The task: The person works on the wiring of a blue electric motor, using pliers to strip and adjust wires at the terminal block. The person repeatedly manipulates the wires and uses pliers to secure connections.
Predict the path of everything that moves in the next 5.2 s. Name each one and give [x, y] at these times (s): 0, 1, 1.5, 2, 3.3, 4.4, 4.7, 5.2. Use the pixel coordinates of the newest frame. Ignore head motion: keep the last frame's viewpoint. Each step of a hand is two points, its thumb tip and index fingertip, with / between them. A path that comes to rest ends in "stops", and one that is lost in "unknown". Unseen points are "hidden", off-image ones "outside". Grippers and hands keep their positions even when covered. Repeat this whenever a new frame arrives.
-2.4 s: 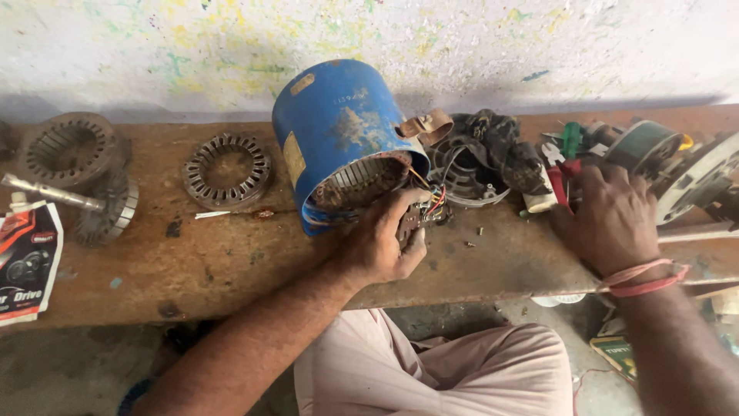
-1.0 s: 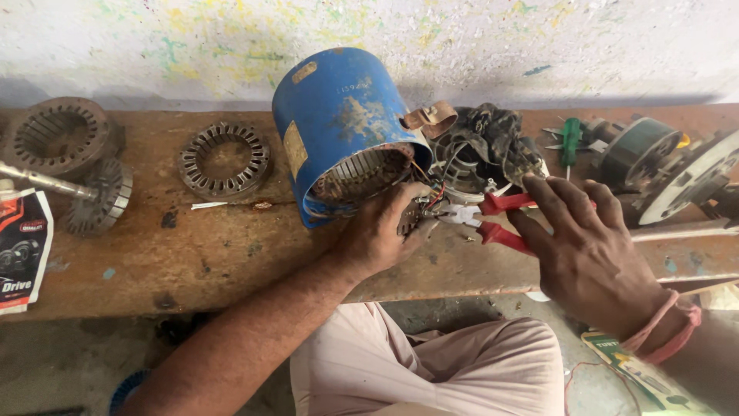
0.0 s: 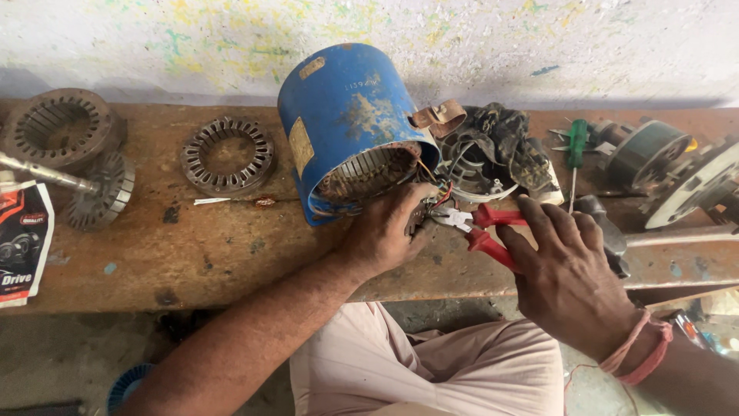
right hand: [521, 265]/[505, 227] [514, 268]/[499, 229] [525, 272]/[499, 236] [528, 259]/[507, 212] [519, 245]/[507, 209] [540, 253]/[524, 212] [530, 255]/[510, 210] [520, 249]/[509, 211]

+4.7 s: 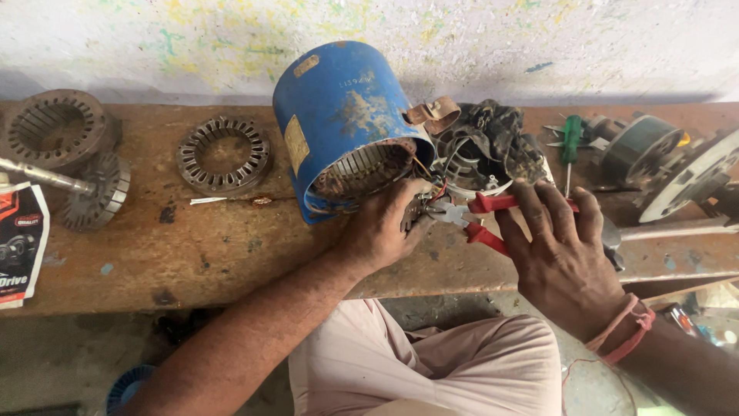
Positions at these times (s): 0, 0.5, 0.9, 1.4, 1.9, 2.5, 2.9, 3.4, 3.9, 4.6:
right hand: [524, 251]/[504, 206] [515, 245]/[503, 208] [509, 244]/[502, 209] [505, 267]/[490, 235] [512, 262]/[496, 224] [524, 247]/[504, 207] [516, 243]/[502, 210] [515, 240]/[503, 207] [515, 240]/[501, 207] [510, 254]/[496, 212]

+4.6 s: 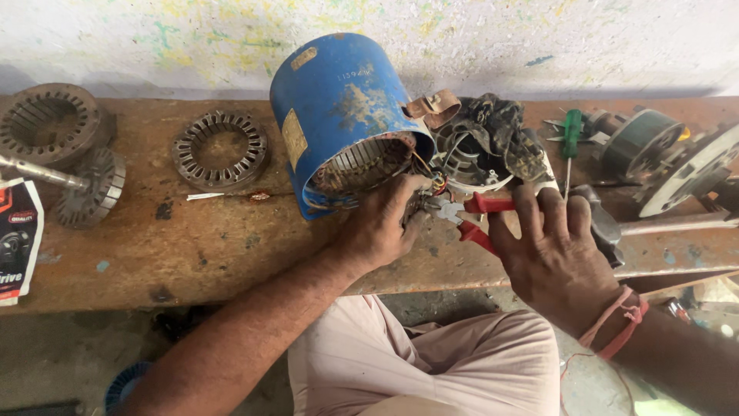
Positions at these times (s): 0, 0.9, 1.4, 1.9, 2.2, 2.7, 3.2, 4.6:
right hand: [510, 250]/[495, 207] [509, 236]/[499, 203] [514, 238]/[500, 207] [512, 236]/[503, 207] [512, 254]/[497, 225] [517, 241]/[495, 204] stops

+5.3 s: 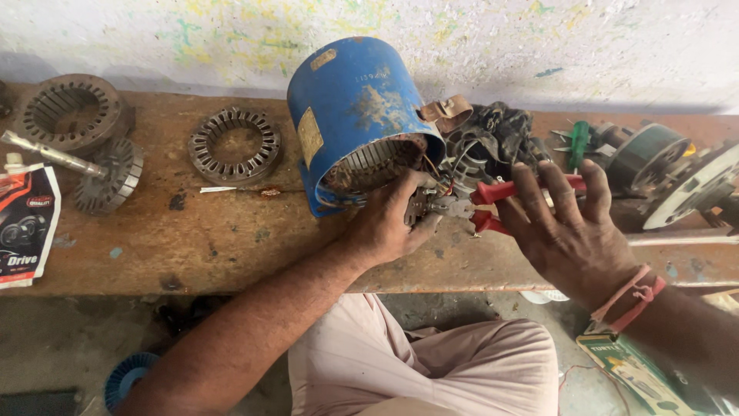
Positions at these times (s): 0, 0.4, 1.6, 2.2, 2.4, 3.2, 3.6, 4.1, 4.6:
right hand: [523, 228]/[507, 199] [517, 221]/[508, 199] [520, 233]/[506, 198] [510, 230]/[502, 193] [514, 227]/[504, 194] [526, 240]/[500, 209] [521, 241]/[501, 210] stops

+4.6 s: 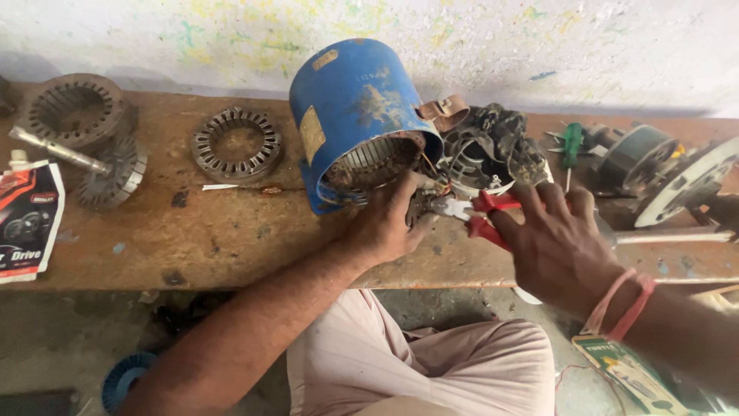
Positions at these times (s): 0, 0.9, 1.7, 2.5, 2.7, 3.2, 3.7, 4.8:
red-handled pliers: [487, 216] [483, 208] [483, 213] [481, 213] [481, 212] [482, 213] [574, 183] [588, 172]
left hand: [435, 218]/[428, 184] [442, 221]/[430, 185] [436, 221]/[431, 186] [435, 222]/[428, 185] [435, 222]/[429, 184] [436, 218]/[431, 184] [423, 200]/[427, 182] [417, 202]/[428, 184]
right hand: [513, 242]/[496, 213] [514, 227]/[505, 201] [517, 235]/[517, 211] [514, 246]/[512, 222] [509, 245]/[510, 227] [511, 241]/[506, 222] [557, 214]/[579, 202] [557, 159]/[574, 149]

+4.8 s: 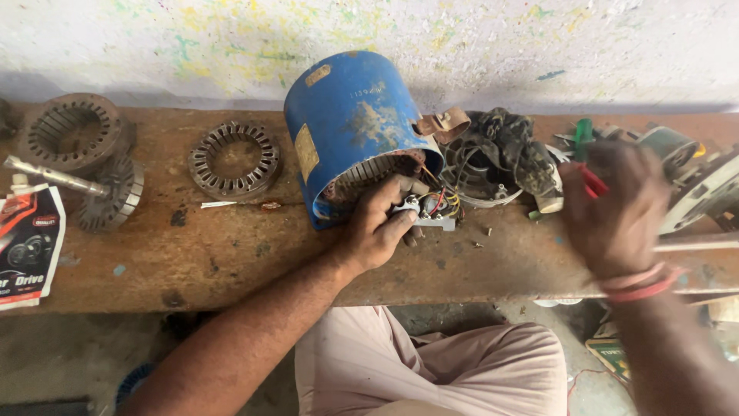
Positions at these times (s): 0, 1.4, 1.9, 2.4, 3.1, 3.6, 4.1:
red-handled pliers: [589, 180] [589, 180] [589, 180] [589, 180] [589, 180] [589, 180] [572, 180]
left hand: [413, 214]/[424, 195] [414, 215]/[427, 197] [431, 231]/[424, 180] [432, 225]/[421, 187] [427, 228]/[429, 196] [427, 229]/[431, 197] [434, 227]/[425, 194]
right hand: [559, 166]/[577, 155] [445, 207]/[446, 189] [465, 197]/[475, 176] [477, 255]/[480, 233] [441, 207]/[443, 191] [443, 207]/[443, 192] [571, 191]/[581, 176]

